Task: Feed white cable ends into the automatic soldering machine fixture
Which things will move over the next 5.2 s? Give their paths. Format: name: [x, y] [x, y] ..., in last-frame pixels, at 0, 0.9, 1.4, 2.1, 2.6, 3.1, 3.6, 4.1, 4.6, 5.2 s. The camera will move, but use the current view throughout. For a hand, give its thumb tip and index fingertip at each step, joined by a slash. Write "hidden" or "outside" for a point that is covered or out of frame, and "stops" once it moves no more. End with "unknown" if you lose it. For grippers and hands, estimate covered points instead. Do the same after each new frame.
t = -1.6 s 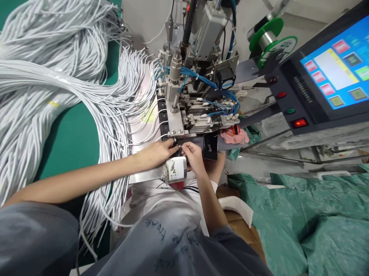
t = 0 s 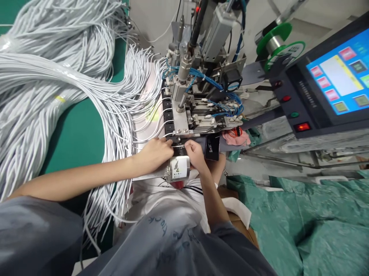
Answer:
white cable: [178, 147] [169, 136] hidden hidden [168, 135] stops
white cable: hidden [134, 181] [181, 163] [185, 152] [185, 150] [185, 149] [184, 146] [183, 148] [183, 147] [180, 147]
left hand: [165, 150]/[165, 153] [161, 138]/[163, 138] [184, 158]/[183, 157] [183, 152]/[187, 152] [179, 150]/[185, 153] [178, 150]/[181, 149] [176, 149]/[180, 148] [172, 149]/[182, 146] [172, 149]/[181, 146] [167, 150]/[168, 151]
right hand: [186, 143]/[187, 150] [142, 181]/[141, 182] [171, 169]/[171, 168] [187, 150]/[188, 150] [188, 150]/[185, 152] [188, 150]/[188, 161] [190, 147]/[186, 149] [186, 146]/[184, 147] [186, 145]/[185, 147] [185, 143]/[186, 149]

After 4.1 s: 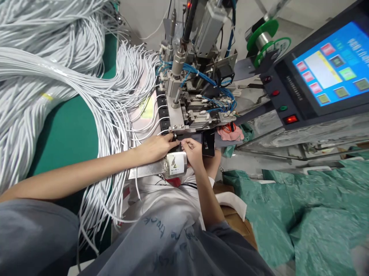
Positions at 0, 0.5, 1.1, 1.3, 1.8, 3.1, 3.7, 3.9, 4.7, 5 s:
white cable: [179, 143] [179, 142] [176, 143] [174, 143] [165, 131] hidden hidden hidden [164, 130] [164, 130]
white cable: hidden hidden hidden hidden [135, 181] [181, 142] stops
left hand: [168, 145]/[179, 141] [168, 145]/[178, 141] [163, 145]/[165, 147] [160, 146]/[160, 149] [158, 135]/[160, 135] [178, 142]/[182, 144] [177, 145]/[174, 150] [178, 146]/[175, 150] [176, 145]/[178, 148] [177, 147]/[179, 149]
right hand: [182, 141]/[181, 143] [182, 140]/[181, 143] [181, 138]/[183, 145] [194, 139]/[192, 146] [138, 185]/[137, 183] [184, 141]/[183, 139] [181, 143]/[179, 148] [182, 142]/[178, 146] [183, 143]/[181, 149] [184, 141]/[180, 144]

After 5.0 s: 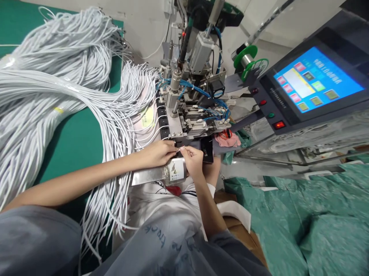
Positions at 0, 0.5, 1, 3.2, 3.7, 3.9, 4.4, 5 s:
white cable: [179, 150] [178, 149] [178, 148] hidden hidden hidden [164, 139] [164, 139]
white cable: hidden hidden hidden [131, 163] [134, 145] [144, 151] [185, 159] [184, 158]
left hand: [177, 153]/[178, 155] [171, 152]/[175, 151] [168, 152]/[177, 149] unknown
right hand: [183, 148]/[179, 151] [182, 149]/[182, 150] [181, 148]/[181, 151] [131, 170]/[130, 159] [132, 148]/[135, 142] [141, 154]/[137, 152] [185, 158]/[187, 155] [187, 159]/[183, 157]

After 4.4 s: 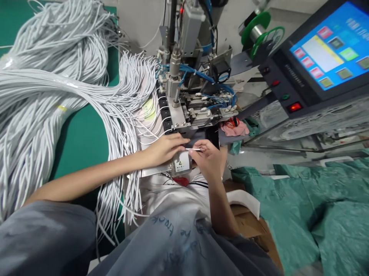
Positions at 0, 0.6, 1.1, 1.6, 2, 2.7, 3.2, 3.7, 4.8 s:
white cable: [190, 150] [188, 148] [187, 149] [186, 148] [186, 146] [182, 140] [183, 140] [184, 140] [178, 141]
left hand: [186, 147]/[193, 142] [183, 150]/[192, 152] [185, 151]/[186, 154] [184, 150]/[184, 155] [178, 147]/[180, 149] [171, 144]/[178, 140] [170, 143]/[181, 138] [171, 143]/[181, 138] [167, 144]/[168, 146]
right hand: [190, 149]/[192, 146] [192, 149]/[188, 148] [190, 147]/[185, 151] [190, 146]/[189, 155] [188, 144]/[193, 156] [187, 138]/[185, 141] [186, 139]/[185, 142] [186, 137]/[185, 140] [185, 137]/[186, 142]

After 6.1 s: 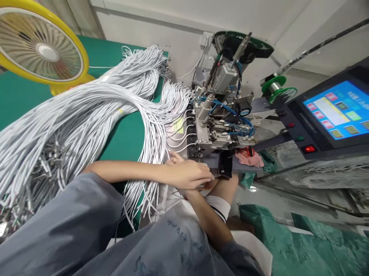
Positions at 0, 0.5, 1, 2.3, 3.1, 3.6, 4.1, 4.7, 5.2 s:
white cable: hidden [208, 169] [213, 165] [206, 164] [201, 157] [201, 156] [200, 156] [191, 146] [193, 146]
left hand: [209, 177]/[212, 179] [209, 168]/[212, 163] [211, 166]/[212, 169] [204, 165]/[203, 168] [193, 157]/[199, 156] [192, 157]/[198, 156] [190, 157]/[192, 158] [185, 145]/[184, 148] [193, 149]/[186, 151]

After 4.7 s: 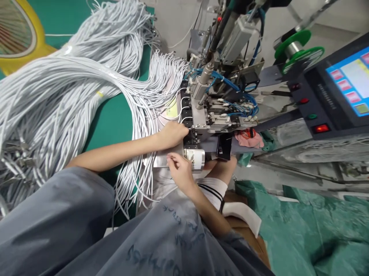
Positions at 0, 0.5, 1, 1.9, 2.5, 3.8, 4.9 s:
white cable: hidden [155, 155] [204, 156] [208, 152] [205, 152] [200, 142] [200, 142]
left hand: [181, 130]/[180, 133] [189, 134]/[183, 137] [208, 158]/[212, 155] [208, 153]/[209, 157] [203, 153]/[200, 156] [190, 142]/[200, 140] [189, 143]/[198, 140]
right hand: [170, 158]/[166, 157] [153, 146]/[152, 147] [188, 155]/[183, 150] [211, 152]/[207, 154] [209, 151]/[205, 160] [202, 140]/[200, 142] [201, 138]/[201, 141]

